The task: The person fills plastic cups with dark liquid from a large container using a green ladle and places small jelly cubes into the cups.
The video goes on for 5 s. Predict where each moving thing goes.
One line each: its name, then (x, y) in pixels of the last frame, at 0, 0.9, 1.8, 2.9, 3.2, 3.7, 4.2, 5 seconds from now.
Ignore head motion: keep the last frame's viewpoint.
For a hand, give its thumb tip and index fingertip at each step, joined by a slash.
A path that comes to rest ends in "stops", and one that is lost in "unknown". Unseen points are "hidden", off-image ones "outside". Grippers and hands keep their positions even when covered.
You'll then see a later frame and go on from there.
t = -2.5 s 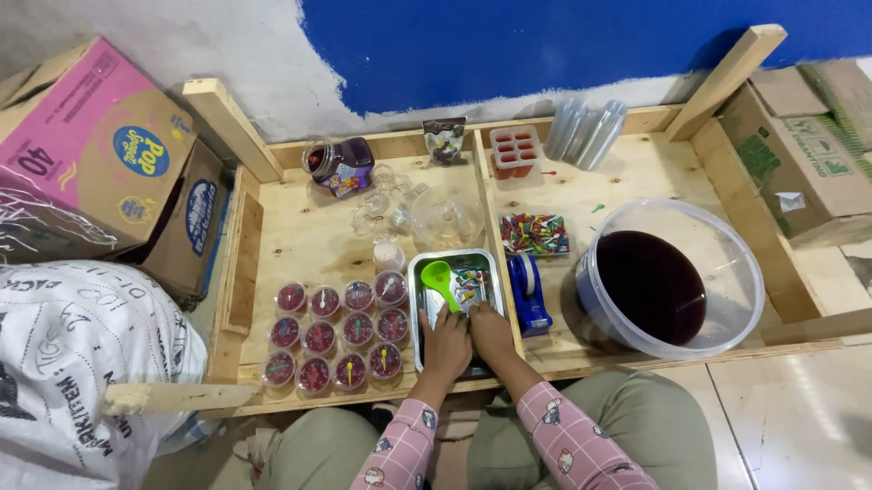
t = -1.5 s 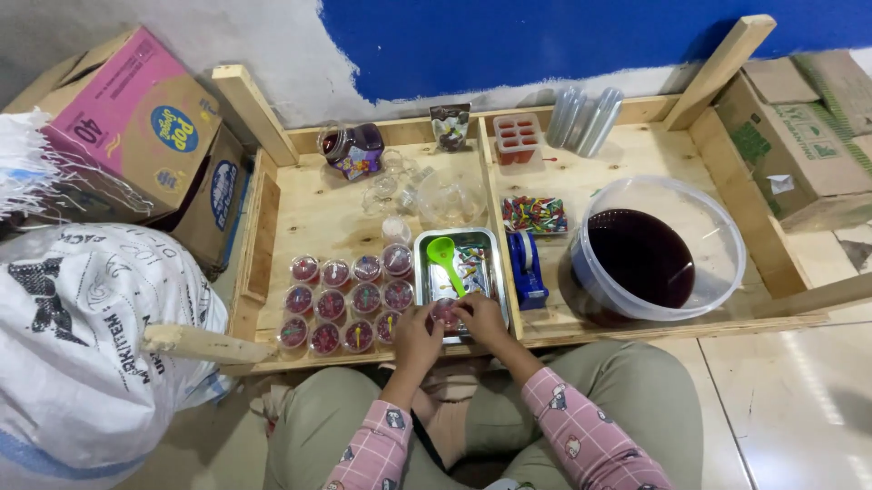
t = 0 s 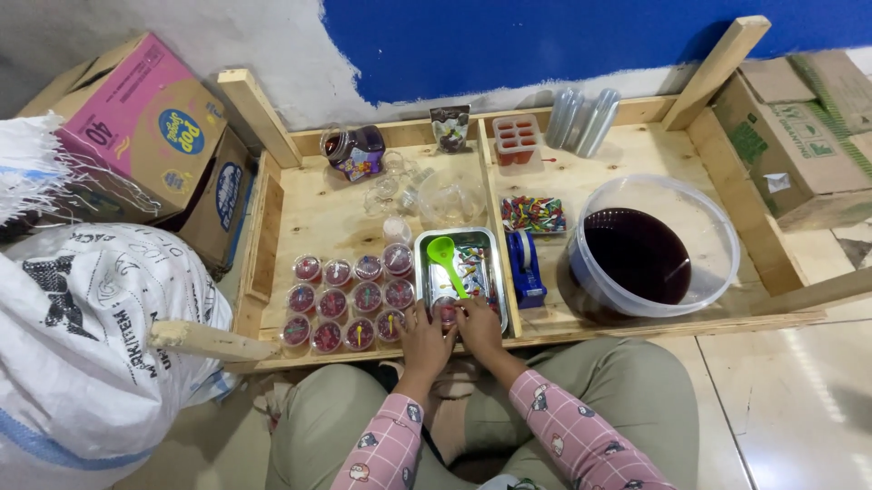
left hand: (455, 330)/(437, 310) (538, 301)/(531, 282) (535, 285)/(535, 284) (533, 295)/(537, 301) (532, 294)/(536, 300) (533, 293)/(537, 301) (542, 295)/(543, 301) (494, 312)/(485, 293)
right hand: (457, 311)/(455, 307) (543, 292)/(541, 288) (537, 285)/(541, 289) (535, 298)/(541, 301) (536, 297)/(542, 302) (537, 298)/(543, 303) (538, 298)/(542, 304) (492, 302)/(488, 299)

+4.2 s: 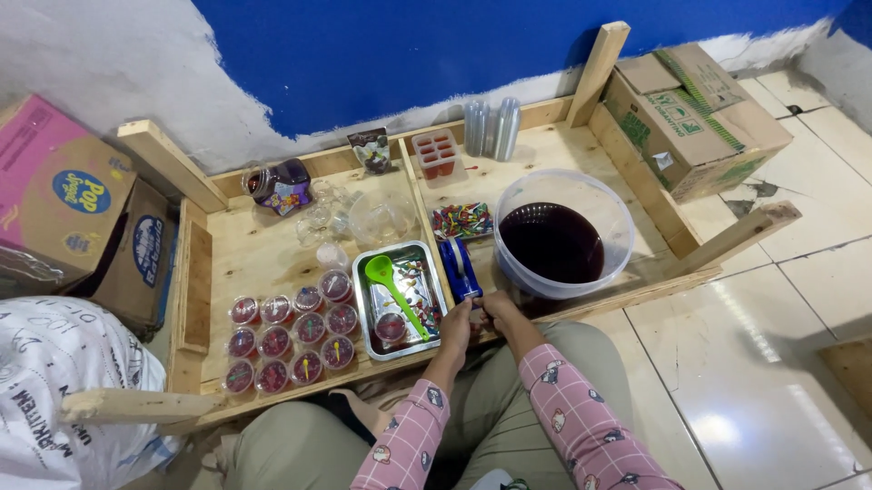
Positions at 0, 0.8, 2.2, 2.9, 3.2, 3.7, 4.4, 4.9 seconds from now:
left hand: (472, 298)/(476, 303) (430, 323)/(419, 306) (384, 330)/(372, 313) (395, 348)/(383, 332) (400, 349)/(383, 329) (401, 349)/(384, 333) (388, 347)/(377, 334) (384, 343)/(364, 323)
right hand: (476, 302)/(481, 307) (428, 314)/(424, 312) (387, 317)/(389, 314) (391, 322)/(394, 320) (390, 321)/(393, 320) (389, 324)/(393, 310) (399, 318)/(401, 310) (402, 318)/(402, 314)

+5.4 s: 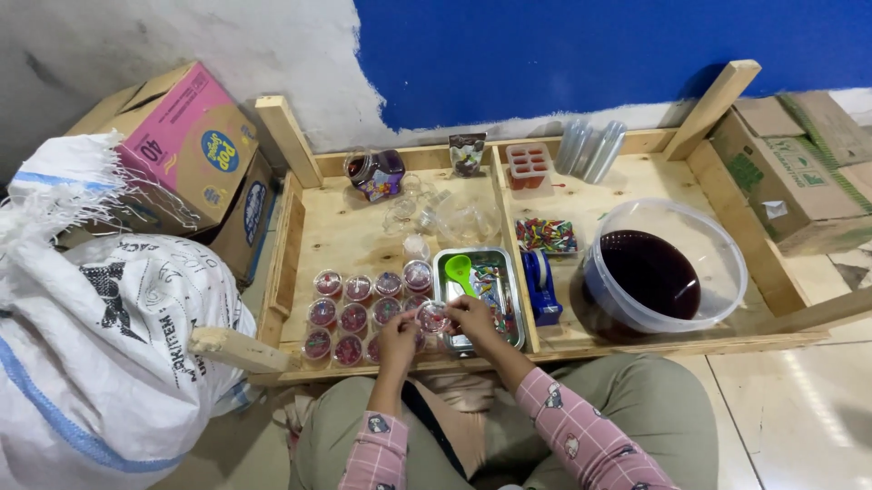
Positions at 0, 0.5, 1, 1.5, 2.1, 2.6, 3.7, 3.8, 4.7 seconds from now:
lidded cup of red jelly: (435, 317) (388, 292) (384, 276) stops
open clear plastic cup: (416, 245) (416, 245) (416, 245) (416, 245) (412, 245) (413, 244) (445, 295) (451, 304) (459, 321)
left hand: (422, 325)/(418, 314) (376, 300)/(371, 290) (377, 293)/(367, 280) (379, 290)/(370, 278) (379, 261)/(373, 245) (404, 230)/(393, 229) (463, 295)/(426, 279) (476, 312)/(439, 290) (476, 326)/(442, 301)
right hand: (444, 311)/(445, 309) (401, 288)/(403, 281) (393, 266)/(391, 260) (391, 269)/(390, 261) (421, 244)/(411, 234) (428, 254)/(422, 241) (464, 293)/(470, 265) (472, 310)/(472, 286) (486, 332)/(496, 321)

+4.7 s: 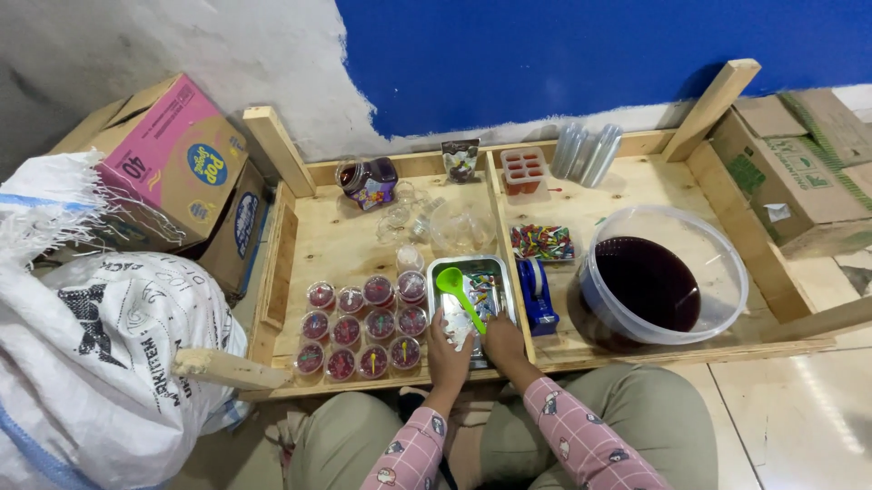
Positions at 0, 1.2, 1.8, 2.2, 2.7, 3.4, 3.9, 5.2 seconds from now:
green plastic ladle: (462, 297) (518, 278) (670, 279) (637, 270) (646, 272) (647, 259) (647, 269) (647, 283)
open clear plastic cup: (456, 328) (484, 312) (548, 307) (551, 297) (553, 290) (564, 289) (561, 295) (551, 294)
left hand: (473, 334)/(438, 309) (505, 327)/(470, 295) (573, 324)/(542, 286) (568, 318)/(540, 279) (572, 306)/(546, 267) (582, 309)/(553, 270) (581, 312)/(550, 276) (570, 311)/(537, 274)
right hand: (484, 338)/(494, 327) (534, 301)/(538, 299) (666, 298)/(675, 295) (635, 273)/(639, 268) (633, 284)/(639, 273) (637, 254)/(638, 252) (619, 273)/(633, 272) (624, 269)/(630, 278)

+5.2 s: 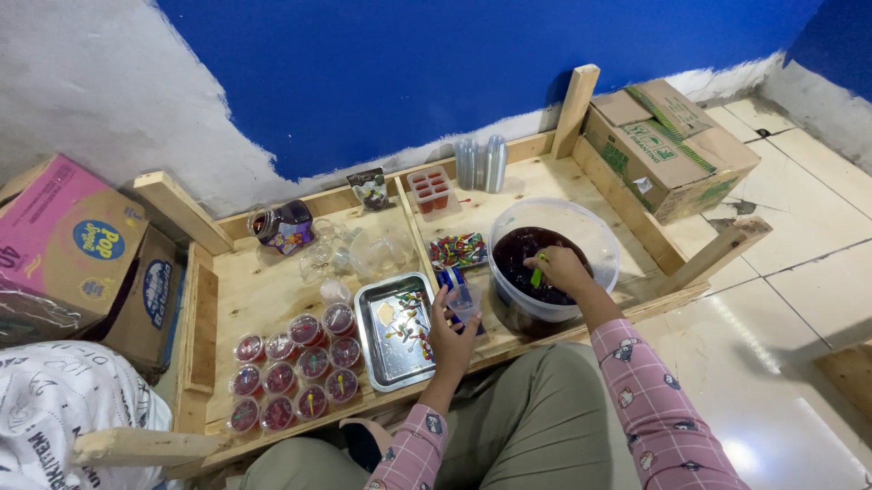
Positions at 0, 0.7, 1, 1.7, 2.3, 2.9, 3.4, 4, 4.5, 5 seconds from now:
green plastic ladle: (537, 274) (541, 261) (533, 268) (545, 273) (570, 267) (553, 244) (428, 287) (391, 305) (396, 316) (441, 301)
open clear plastic cup: (463, 302) (460, 303) (457, 303) (449, 301) (440, 306) (405, 317) (379, 331) (368, 334) (381, 332) (415, 312)
left hand: (479, 315)/(443, 287) (474, 316)/(441, 288) (473, 315)/(439, 288) (464, 316)/(430, 289) (457, 318)/(422, 292) (423, 334)/(389, 304) (395, 348)/(356, 323) (391, 344)/(347, 321) (401, 343)/(358, 319) (431, 325)/(394, 296)
right hand: (525, 265)/(534, 272) (529, 264)/(540, 270) (536, 250)/(536, 253) (535, 256)/(542, 273) (624, 226)/(601, 251) (630, 210)/(604, 231) (489, 237)/(470, 264) (435, 272)/(423, 294) (417, 322)/(419, 329) (479, 312)/(472, 317)

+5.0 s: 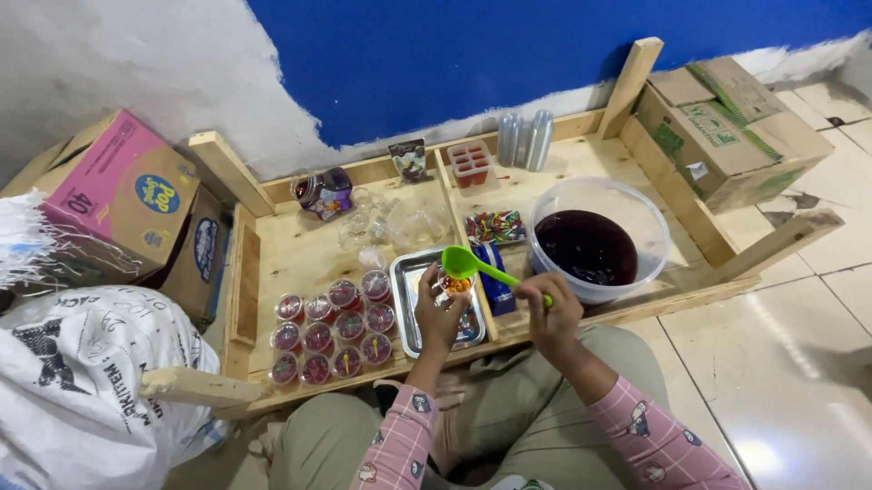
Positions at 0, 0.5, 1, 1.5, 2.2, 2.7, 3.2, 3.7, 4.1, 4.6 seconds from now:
green plastic ladle: (486, 271) (614, 225) (614, 253) (616, 255) (543, 253) (463, 278) (445, 290) (443, 293) (514, 260) (625, 238)
open clear plastic cup: (454, 282) (518, 269) (539, 273) (532, 272) (476, 292) (425, 306) (420, 305) (420, 303) (448, 295) (516, 280)
left hand: (469, 296)/(435, 264) (532, 284)/(501, 247) (554, 289)/(523, 250) (548, 290)/(518, 251) (493, 306)/(457, 271) (443, 318)/(401, 291) (441, 316)/(397, 289) (440, 316)/(397, 288) (465, 309)/(427, 276) (530, 297)/(502, 256)
right hand: (525, 285)/(516, 289) (675, 234)/(655, 239) (634, 242)/(634, 252) (693, 239)/(664, 251) (621, 233)/(597, 249) (520, 262)/(504, 277) (480, 306)/(473, 312) (478, 330)/(474, 328) (581, 274)/(557, 278) (650, 252)/(643, 250)

